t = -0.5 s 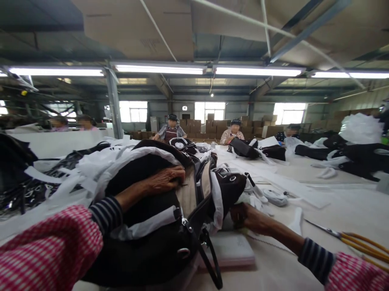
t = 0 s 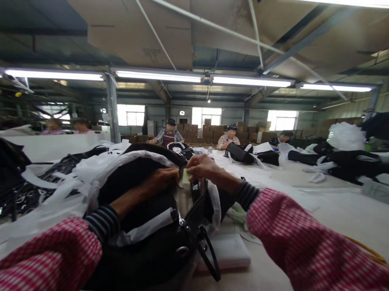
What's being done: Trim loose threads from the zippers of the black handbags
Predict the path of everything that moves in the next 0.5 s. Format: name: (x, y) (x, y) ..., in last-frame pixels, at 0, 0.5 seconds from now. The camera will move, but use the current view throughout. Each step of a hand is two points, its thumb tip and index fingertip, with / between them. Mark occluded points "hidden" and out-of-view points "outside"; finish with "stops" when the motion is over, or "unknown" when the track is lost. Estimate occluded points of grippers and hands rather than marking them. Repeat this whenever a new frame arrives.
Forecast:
right hand: (188, 172)/(189, 169) (180, 173)/(180, 170)

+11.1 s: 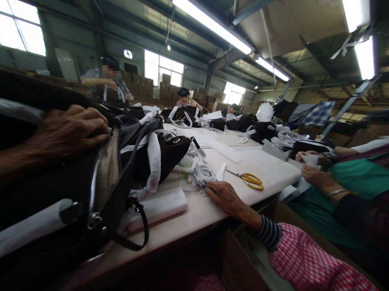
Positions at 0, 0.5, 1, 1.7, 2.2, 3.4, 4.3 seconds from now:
black handbag with white-wrapped handles: hidden (47, 208) (59, 201) (54, 207) (59, 208) (42, 210) (55, 206)
rolled white-wrapped strap with metal clips: (205, 175) (203, 176) (175, 150) (158, 154) (153, 153) (147, 166) (124, 152)
right hand: (207, 188)/(210, 195) (214, 166)/(214, 172) (139, 95)/(150, 111) (100, 131)/(107, 138) (81, 127)/(104, 134) (114, 135)/(120, 122) (88, 112)/(103, 118)

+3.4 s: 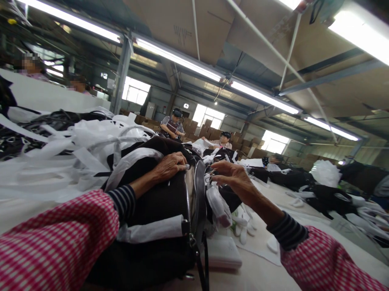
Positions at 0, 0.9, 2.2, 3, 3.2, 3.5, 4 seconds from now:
rolled white-wrapped strap with metal clips: (219, 205) (197, 186) (207, 208) (205, 212) (206, 214) (207, 215) (208, 217)
right hand: (211, 179)/(211, 169) (193, 158)/(195, 161) (195, 173)/(194, 174) (198, 173)/(200, 178) (197, 175)/(199, 180) (195, 179)/(198, 183) (195, 180)/(199, 183)

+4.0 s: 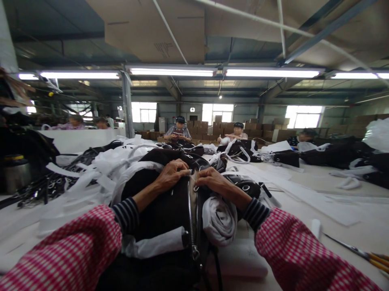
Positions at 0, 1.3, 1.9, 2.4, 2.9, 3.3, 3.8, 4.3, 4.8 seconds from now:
rolled white-wrapped strap with metal clips: (219, 221) (217, 213) (217, 214) (217, 214) (218, 218) (218, 220) stops
left hand: (191, 171)/(188, 176) (188, 177)/(187, 179) (194, 171)/(190, 173) (195, 172)/(188, 169) (188, 169)/(187, 167) (188, 170)/(186, 165) (188, 169)/(185, 165) (189, 169)/(185, 166) (188, 171)/(182, 167)
right hand: (196, 184)/(202, 186) (191, 178)/(200, 183) (207, 178)/(207, 181) (213, 160)/(218, 164) unknown

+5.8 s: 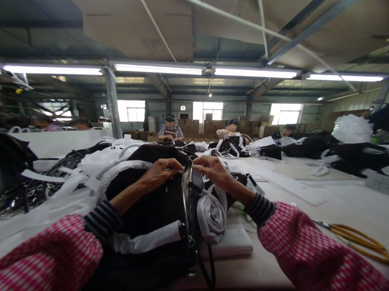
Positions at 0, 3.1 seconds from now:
black handbag with white-wrapped handles: (155, 218) (179, 100)
left hand: (181, 173)/(183, 170) (154, 119)/(150, 119)
right hand: (193, 167)/(193, 167) (192, 114)/(195, 116)

